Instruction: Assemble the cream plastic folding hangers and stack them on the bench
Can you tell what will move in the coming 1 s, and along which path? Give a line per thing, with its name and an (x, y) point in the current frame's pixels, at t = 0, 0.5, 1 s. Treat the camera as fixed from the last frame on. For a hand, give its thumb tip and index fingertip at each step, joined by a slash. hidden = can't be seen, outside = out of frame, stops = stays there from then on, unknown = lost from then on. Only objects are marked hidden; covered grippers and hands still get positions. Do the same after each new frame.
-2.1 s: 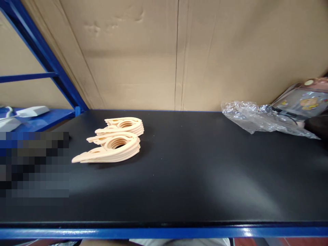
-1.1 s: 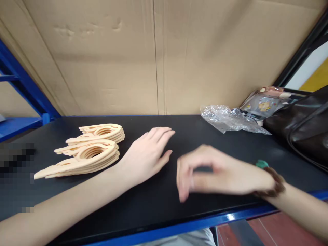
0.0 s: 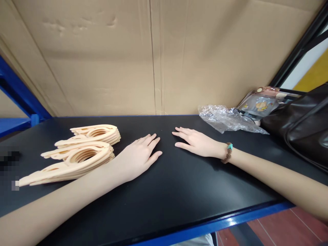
right hand: (176, 146)/(173, 133) (177, 145)/(174, 135) (192, 133)/(198, 131)

